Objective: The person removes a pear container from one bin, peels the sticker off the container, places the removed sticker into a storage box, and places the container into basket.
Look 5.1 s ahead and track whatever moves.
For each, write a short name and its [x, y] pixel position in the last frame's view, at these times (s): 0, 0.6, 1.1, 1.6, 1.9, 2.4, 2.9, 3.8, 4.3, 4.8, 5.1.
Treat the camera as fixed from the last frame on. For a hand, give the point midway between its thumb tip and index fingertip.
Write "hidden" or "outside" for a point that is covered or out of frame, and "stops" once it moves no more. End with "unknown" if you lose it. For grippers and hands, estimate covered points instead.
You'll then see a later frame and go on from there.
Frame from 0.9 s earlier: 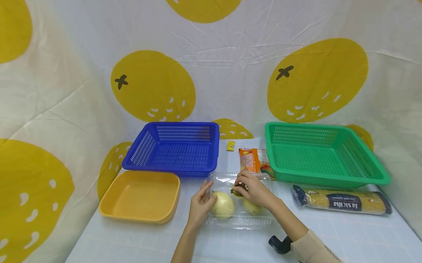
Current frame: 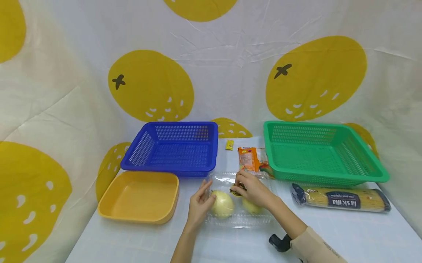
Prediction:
right hand: [234, 192] [232, 189] [236, 192] [235, 187] [238, 185] [238, 184] [237, 186] [236, 189] [235, 188] [236, 191] [235, 185]

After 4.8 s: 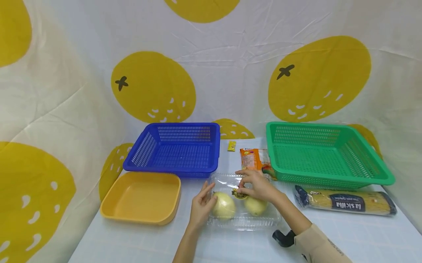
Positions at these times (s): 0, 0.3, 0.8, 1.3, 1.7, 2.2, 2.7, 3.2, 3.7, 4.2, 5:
right hand: [238, 192] [237, 187] [238, 187] [240, 186] [240, 186] [242, 185] [237, 190] [237, 192] [237, 193] [249, 181] [276, 196]

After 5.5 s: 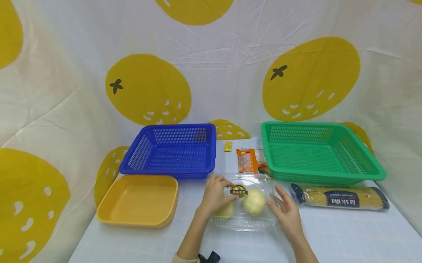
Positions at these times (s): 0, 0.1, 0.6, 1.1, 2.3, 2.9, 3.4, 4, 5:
left hand: [236, 194] [237, 194] [240, 197] [241, 197] [251, 202] [248, 198] [248, 197] [246, 193] [237, 187]

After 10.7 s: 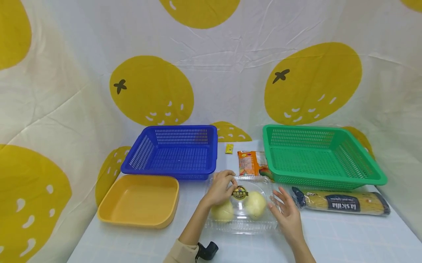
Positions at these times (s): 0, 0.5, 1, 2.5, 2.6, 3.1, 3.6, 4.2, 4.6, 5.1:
black and gold sticker: [240, 193] [240, 193] [240, 193] [241, 196] [242, 196] [242, 196] [222, 189] [140, 198] [139, 208] [138, 206]
left hand: [236, 189] [235, 191] [235, 191] [238, 196] [239, 197] [238, 197] [217, 186] [135, 196] [135, 207] [134, 206]

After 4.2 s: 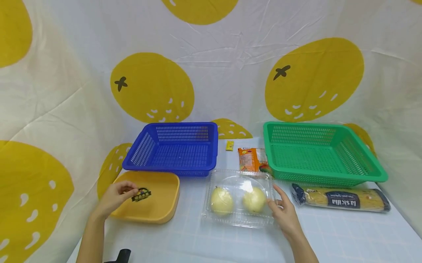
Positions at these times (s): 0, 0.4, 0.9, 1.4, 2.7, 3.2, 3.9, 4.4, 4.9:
clear plastic container with two pears: [239, 199] [240, 199] [239, 199] [239, 199] [240, 203] [239, 193] [226, 158] [203, 137] [186, 133]
black and gold sticker: [141, 194] [140, 204] stops
left hand: [136, 192] [136, 203] [135, 202] [131, 186] [205, 207] [199, 196] [190, 157] [171, 136] [155, 132]
right hand: [272, 194] [272, 195] [271, 194] [272, 194] [273, 199] [278, 191] [260, 155] [231, 135] [208, 131]

